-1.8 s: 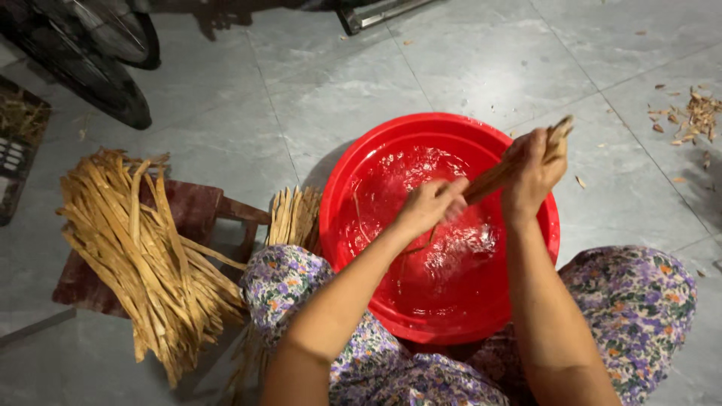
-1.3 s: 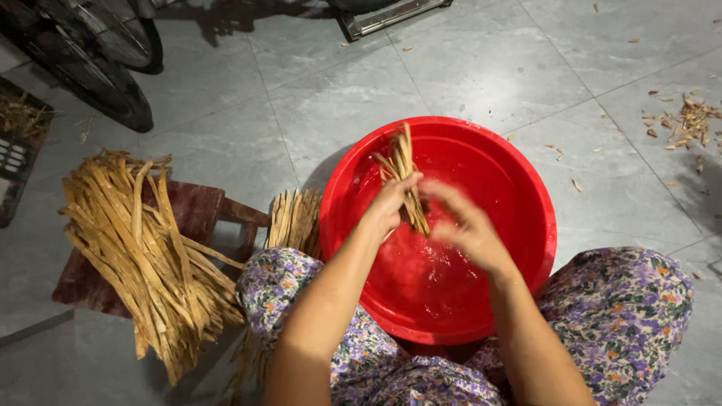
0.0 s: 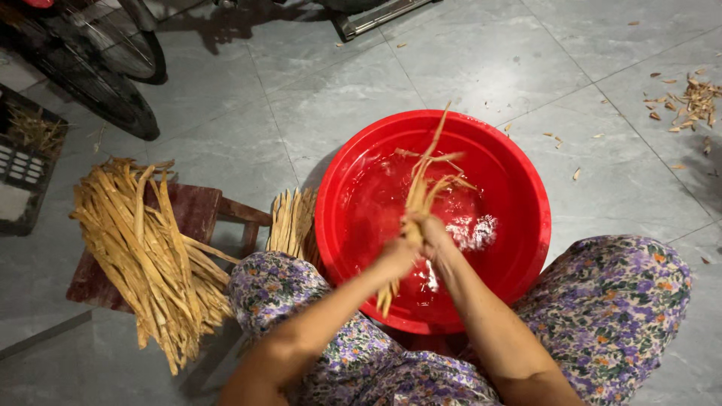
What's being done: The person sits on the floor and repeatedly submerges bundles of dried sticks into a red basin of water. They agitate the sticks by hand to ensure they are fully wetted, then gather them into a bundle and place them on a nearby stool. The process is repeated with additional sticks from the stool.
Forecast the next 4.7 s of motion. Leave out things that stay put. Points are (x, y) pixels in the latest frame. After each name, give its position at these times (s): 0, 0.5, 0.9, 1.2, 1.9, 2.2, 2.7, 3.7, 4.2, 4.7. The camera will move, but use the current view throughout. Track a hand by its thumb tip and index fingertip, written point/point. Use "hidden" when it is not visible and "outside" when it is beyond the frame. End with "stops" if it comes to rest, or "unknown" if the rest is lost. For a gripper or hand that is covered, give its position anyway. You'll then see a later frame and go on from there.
small bundle of tan dried stalks: (415, 217) (407, 235) (414, 223) (424, 263) (426, 236) (410, 256) (391, 204) (386, 205) (378, 234) (393, 200)
left hand: (422, 242)/(420, 256) (387, 259)/(385, 262) (415, 255)/(411, 265) (404, 288)/(399, 292) (422, 263)/(414, 266) (386, 273)/(382, 280) (396, 228)/(396, 229) (396, 226)/(393, 232) (363, 236)/(372, 232) (400, 223)/(399, 232)
right hand: (407, 210)/(403, 209) (486, 198)/(467, 202) (405, 206)/(401, 210) (469, 209)/(460, 208) (424, 202)/(419, 201) (472, 214)/(465, 210) (405, 197)/(387, 200) (380, 196)/(379, 193) (454, 201)/(441, 207) (397, 190)/(385, 196)

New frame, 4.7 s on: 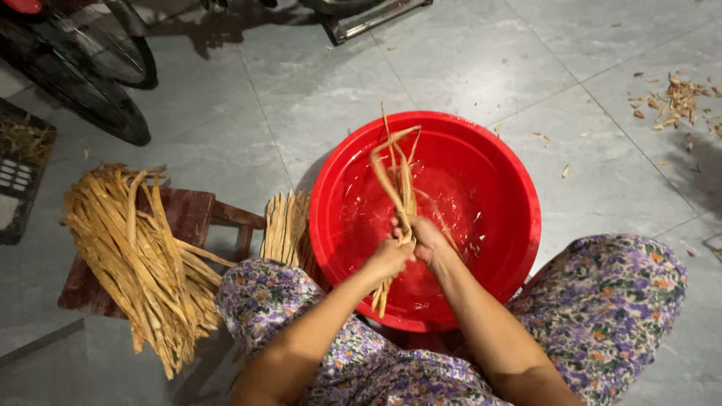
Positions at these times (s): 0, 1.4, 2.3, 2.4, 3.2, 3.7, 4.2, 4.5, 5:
small bundle of tan dried stalks: (404, 214) (407, 220) (361, 169) (355, 160) (411, 209) (393, 196) (395, 196) (426, 222) (409, 202)
left hand: (414, 244)/(413, 254) (398, 237)/(402, 243) (371, 187)/(372, 189) (369, 181)/(366, 181) (419, 234)/(418, 244) (400, 218)/(400, 228) (395, 217)/(399, 236) (427, 245)/(417, 244) (410, 229)/(411, 251)
right hand: (409, 201)/(393, 208) (463, 198)/(440, 200) (419, 197)/(391, 205) (413, 207)/(386, 213) (414, 197)/(404, 209) (395, 194)/(390, 206) (396, 199)/(387, 201) (430, 192)/(422, 198) (402, 198)/(396, 205)

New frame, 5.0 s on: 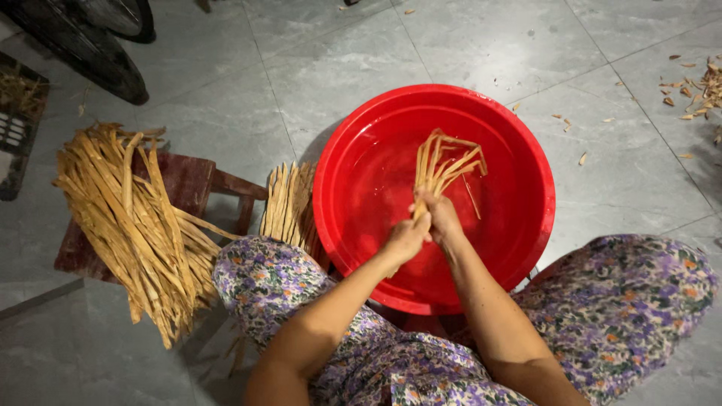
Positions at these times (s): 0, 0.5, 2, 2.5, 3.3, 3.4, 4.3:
small bundle of tan dried stalks: (428, 186) (423, 191) (408, 192) (437, 219) (394, 176) (407, 180) (424, 188)
left hand: (427, 216)/(425, 238) (421, 210)/(420, 221) (388, 230)/(392, 238) (428, 257)/(425, 268) (392, 197)/(396, 211) (408, 202)/(411, 211) (413, 227)/(416, 224)
right hand: (421, 181)/(413, 189) (426, 181)/(412, 183) (484, 182)/(455, 182) (436, 184)/(430, 182) (424, 178)/(410, 188) (410, 184)/(397, 190) (409, 186)/(404, 180)

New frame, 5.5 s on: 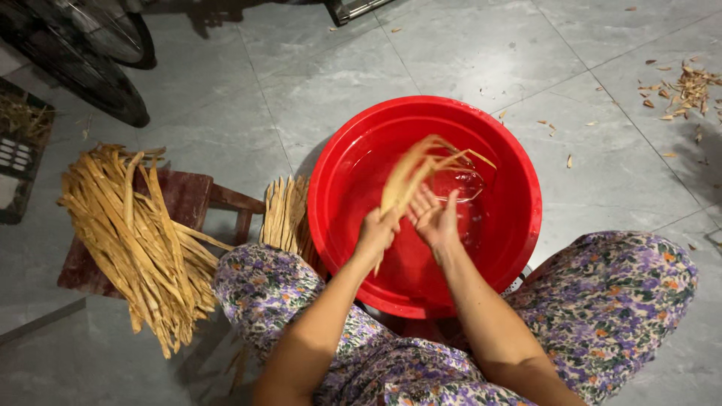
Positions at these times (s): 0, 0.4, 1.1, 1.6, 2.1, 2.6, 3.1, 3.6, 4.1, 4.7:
small bundle of tan dried stalks: (404, 180) (392, 187) (442, 224) (425, 203) (408, 193) (438, 235) (422, 245) (376, 188) (390, 217) (389, 227)
left hand: (397, 209)/(399, 221) (406, 205)/(410, 207) (428, 261)/(425, 277) (421, 242)/(418, 249) (400, 220)/(404, 228) (418, 277)/(410, 276) (406, 275)/(413, 274) (372, 223)/(369, 205) (395, 267)/(393, 261) (430, 277)/(430, 276)
right hand: (458, 184)/(415, 183) (425, 203)/(401, 203) (454, 192)/(437, 192) (428, 194)/(414, 197) (413, 190)/(399, 189) (460, 187)/(452, 190) (465, 187)/(454, 187) (473, 207)/(458, 211) (415, 239)/(414, 225) (407, 246)/(405, 246)

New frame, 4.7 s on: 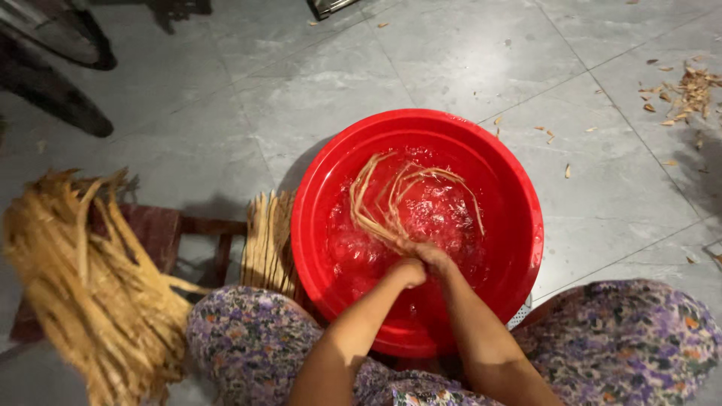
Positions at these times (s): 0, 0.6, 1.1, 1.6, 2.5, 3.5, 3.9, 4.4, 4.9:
small bundle of tan dried stalks: (378, 226) (412, 198) (437, 214) (409, 189) (412, 205) (391, 185) (432, 224) (390, 190) (430, 221)
left hand: (420, 275)/(420, 274) (405, 216)/(399, 220) (426, 230)/(425, 234) (401, 202)/(396, 203) (377, 211)/(387, 219) (384, 210)/(388, 206) (420, 244)/(427, 242) (385, 207)/(391, 209) (408, 241)/(413, 240)
right hand: (397, 246)/(395, 245) (451, 179)/(427, 185) (457, 180)/(448, 178) (407, 181)/(392, 186) (495, 191)/(469, 193) (432, 177)/(406, 186) (457, 190)/(446, 189) (410, 182)/(383, 189) (477, 179)/(464, 182)

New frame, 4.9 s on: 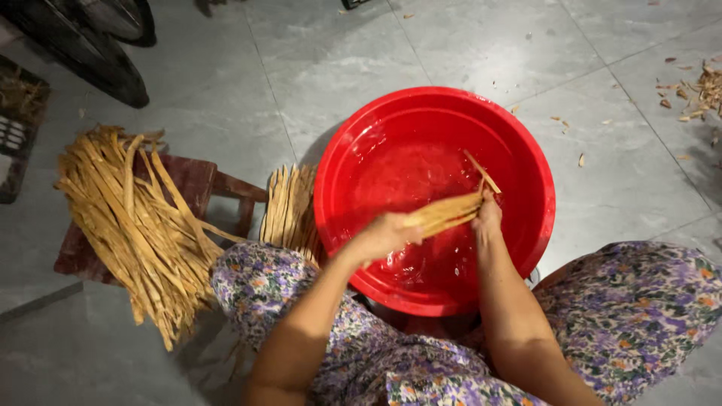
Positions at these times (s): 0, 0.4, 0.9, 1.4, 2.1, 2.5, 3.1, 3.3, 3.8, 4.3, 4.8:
small bundle of tan dried stalks: (442, 213) (422, 182) (425, 212) (420, 202) (388, 179) (384, 199) (387, 192) (400, 190) (430, 185) (444, 196) (436, 208)
left hand: (420, 229)/(424, 229) (426, 226)/(422, 231) (410, 218)/(421, 214) (427, 246)/(425, 252) (396, 224)/(389, 226) (385, 244)/(381, 251) (415, 250)/(410, 243) (424, 239)/(414, 235) (414, 213)/(409, 215) (426, 209)/(430, 203) (402, 243)/(404, 225)
right hand: (491, 176)/(477, 178) (419, 177)/(410, 184) (495, 196)/(477, 193) (414, 192)/(410, 190) (396, 235)/(408, 217) (475, 226)/(473, 221) (391, 224)/(391, 229) (402, 202)/(396, 204) (461, 170)/(434, 179) (486, 188)/(459, 197) (417, 228)/(411, 234)

